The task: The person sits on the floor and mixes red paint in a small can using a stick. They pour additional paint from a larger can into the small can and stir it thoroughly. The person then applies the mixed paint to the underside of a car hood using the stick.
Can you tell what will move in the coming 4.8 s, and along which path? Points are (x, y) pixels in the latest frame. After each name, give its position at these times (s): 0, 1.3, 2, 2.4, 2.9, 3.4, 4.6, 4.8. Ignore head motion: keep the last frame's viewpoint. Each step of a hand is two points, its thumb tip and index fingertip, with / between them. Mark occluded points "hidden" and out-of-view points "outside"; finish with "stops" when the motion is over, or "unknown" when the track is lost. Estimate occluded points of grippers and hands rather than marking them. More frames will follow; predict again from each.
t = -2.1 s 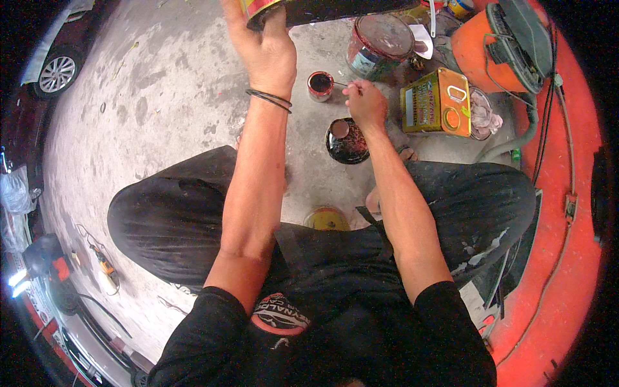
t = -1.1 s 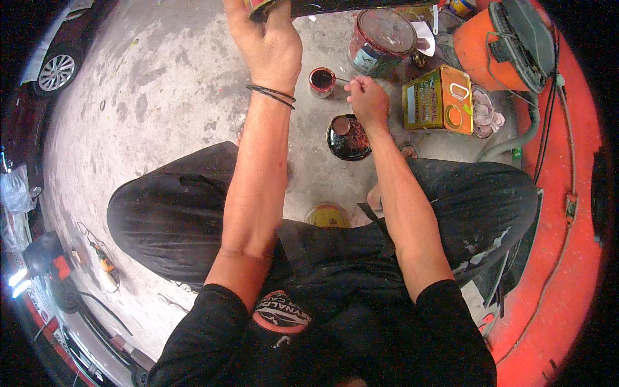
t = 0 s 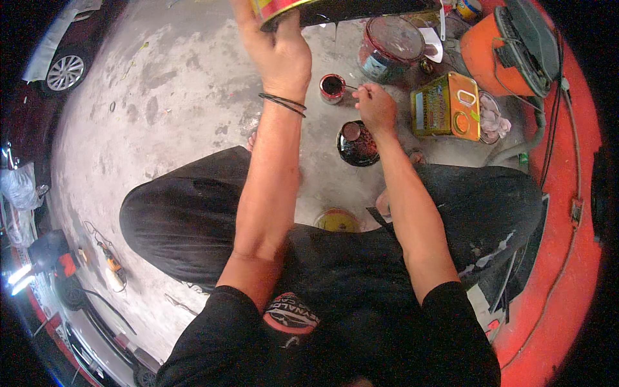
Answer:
large yellow can of black paint: (324, 10) (343, 3) (337, 0) outside (322, 22) (326, 34) stops
left hand: (289, 9)/outside (278, 0)/outside (275, 1)/outside (272, 0)/outside (307, 47)/(269, 18) (312, 65)/(288, 38) stops

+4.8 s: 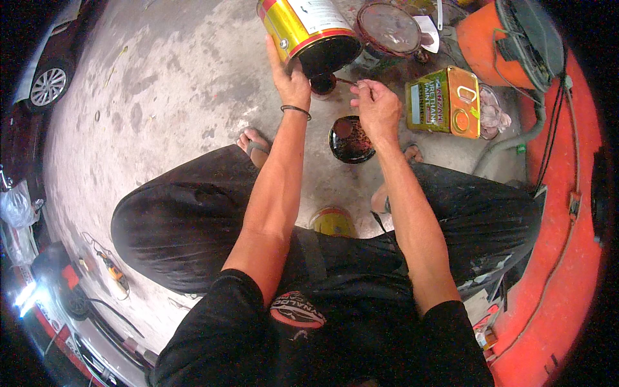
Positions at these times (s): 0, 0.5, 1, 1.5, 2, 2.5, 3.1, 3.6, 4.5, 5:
large yellow can of black paint: (309, 27) (298, 28) (309, 31) (301, 28) (305, 29) (301, 29) (307, 22) (330, 24) outside outside
small red-rimmed mixing can: (323, 85) (323, 85) (323, 85) (323, 85) (323, 85) (323, 85) (323, 85) (323, 85) (296, 81) (283, 2)
thin paint stirring stick: (346, 81) (344, 82) (341, 81) (340, 80) (343, 79) (344, 79) (333, 85) (335, 84) hidden hidden
left hand: (299, 61)/(268, 35) (291, 60)/(260, 35) (299, 60)/(268, 35) (296, 53)/(261, 32) (298, 54)/(264, 31) (294, 54)/(259, 34) (294, 45)/(263, 29) outside/(337, 2) (312, 90)/(294, 72) (276, 20)/(258, 2)
right hand: (361, 83)/(359, 84) (360, 83)/(360, 84) (346, 83)/(350, 81) (351, 84)/(355, 81) (351, 82)/(355, 79) (356, 82)/(359, 79) (342, 89)/(345, 86) (340, 87)/(342, 82) (312, 76)/(316, 58) outside

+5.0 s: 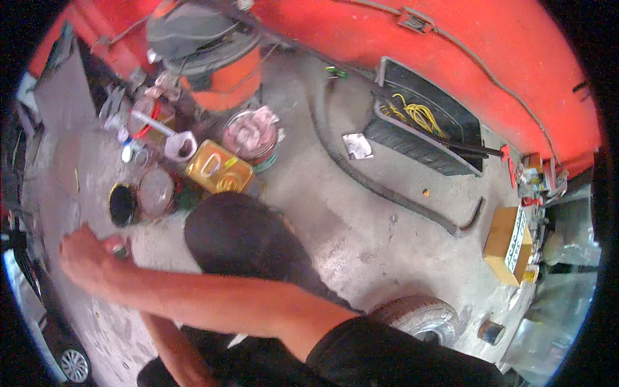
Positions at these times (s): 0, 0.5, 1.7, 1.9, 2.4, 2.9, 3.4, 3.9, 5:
small red-rimmed mixing can: (118, 247) (85, 270) (139, 297) (137, 297) (135, 289) (132, 286) (135, 285) (139, 285) (140, 287)
thin paint stirring stick: hidden hidden (144, 276) (144, 279) (144, 270) (149, 269) (137, 256) (143, 262) (148, 269)
left hand: (129, 253)/(115, 251) (111, 263)/(90, 255) (177, 282)/(148, 271) (174, 282)/(146, 273) (172, 275)/(143, 265) (167, 272)/(138, 263) (169, 274)/(143, 259) (171, 273)/(146, 260) (172, 272)/(147, 262)
right hand: (90, 261)/(89, 245) (91, 268)/(92, 226) (152, 279)/(148, 275) (150, 281)/(148, 277) (147, 270)/(147, 264) (146, 263)/(147, 256) (141, 250)/(137, 245) (146, 258)/(143, 253) (147, 267)/(146, 260)

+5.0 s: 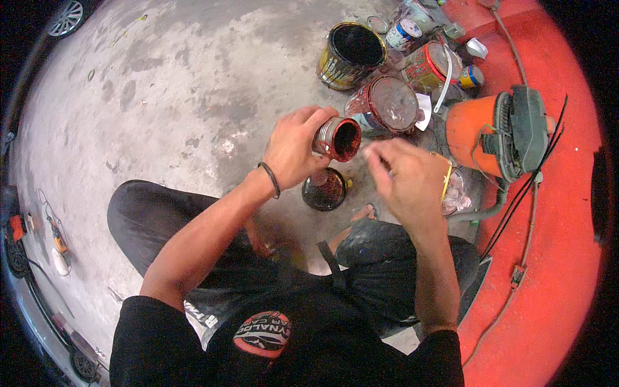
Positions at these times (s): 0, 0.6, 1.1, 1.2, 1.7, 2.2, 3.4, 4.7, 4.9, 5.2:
small red-rimmed mixing can: (338, 138) (347, 145) (346, 130) (347, 128) (353, 135) (319, 117) (328, 122) (321, 115) stops
thin paint stirring stick: (364, 148) (360, 154) (389, 132) (392, 131) (382, 135) (354, 132) (358, 128) (368, 125) stops
left hand: (328, 153)/(335, 115) (336, 160)/(344, 119) (339, 148)/(344, 106) (341, 147)/(345, 104) (347, 158)/(353, 113) (317, 157)/(336, 106) (323, 143)/(328, 100) (333, 151)/(331, 102) stops
right hand: (372, 152)/(377, 146) (374, 151)/(378, 147) (429, 140)/(419, 139) (433, 140)/(423, 139) (406, 145)/(400, 136) (405, 168)/(389, 150) (389, 130)/(389, 134) (402, 140)/(400, 140) stops

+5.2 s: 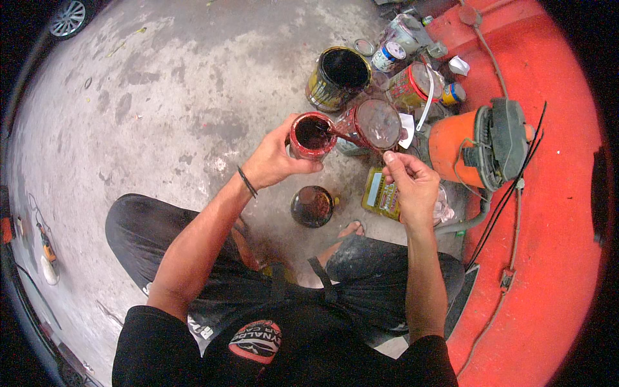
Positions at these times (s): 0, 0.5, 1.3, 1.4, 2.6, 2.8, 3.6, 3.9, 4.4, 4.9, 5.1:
small red-rimmed mixing can: (310, 136) (304, 126) (309, 147) (309, 145) (325, 155) (343, 161) (396, 110) (393, 114) (387, 99) (363, 105) (348, 104)
thin paint stirring stick: (358, 143) (347, 145) (334, 167) (335, 165) (345, 146) (375, 145) (446, 121) (433, 128) (443, 106) (400, 119) (392, 110)
left hand: (323, 170)/(319, 123) (315, 152)/(304, 110) (310, 174)/(319, 132) (309, 173)/(317, 131) (328, 187)/(322, 135) (347, 196)/(342, 134) (412, 143)/(384, 80) (396, 144)/(381, 78) (379, 124)/(376, 61) (355, 123)/(352, 70) (343, 121)/(339, 71)
right hand: (388, 155)/(385, 157) (378, 156)/(376, 160) (367, 163)/(369, 165) (370, 161)/(372, 163) (366, 151)/(373, 147) (386, 150)/(391, 143) (444, 149)/(455, 130) (435, 139)/(447, 120) (445, 139)/(453, 123) (403, 130)/(406, 123) (405, 116)/(409, 110)

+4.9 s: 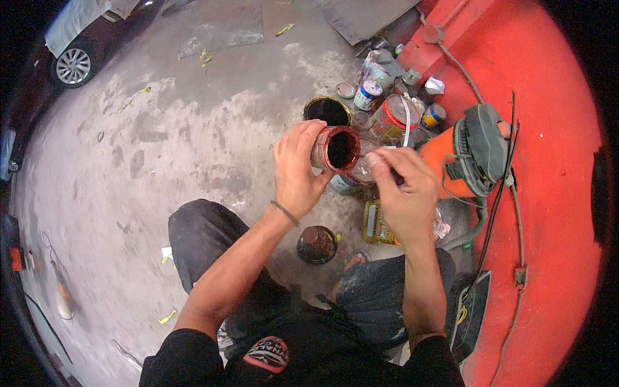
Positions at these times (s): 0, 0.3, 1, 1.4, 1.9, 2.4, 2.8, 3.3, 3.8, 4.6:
small red-rimmed mixing can: (336, 150) (324, 151) (308, 157) (309, 160) (317, 163) (335, 164) (363, 163) (339, 159) (321, 160) (312, 176)
thin paint stirring stick: (362, 156) (351, 151) (328, 163) (321, 168) (327, 164) (360, 154) (390, 154) (363, 154) (347, 149) (328, 181)
left hand: (333, 165)/(321, 124) (324, 166)/(311, 126) (302, 171)/(289, 136) (312, 173)/(291, 138) (327, 176)/(300, 141) (348, 178)/(325, 141) (369, 184)/(350, 142) (341, 178)/(325, 142) (327, 181)/(307, 145) (312, 205)/(310, 158)
right hand: (365, 164)/(368, 158) (362, 153)/(366, 147) (341, 162)/(344, 157) (335, 163)/(337, 158) (337, 163)/(340, 157) (392, 152)/(391, 150) (429, 154)/(423, 152) (396, 146)/(391, 150) (378, 140)/(375, 148) (360, 200)/(349, 191)

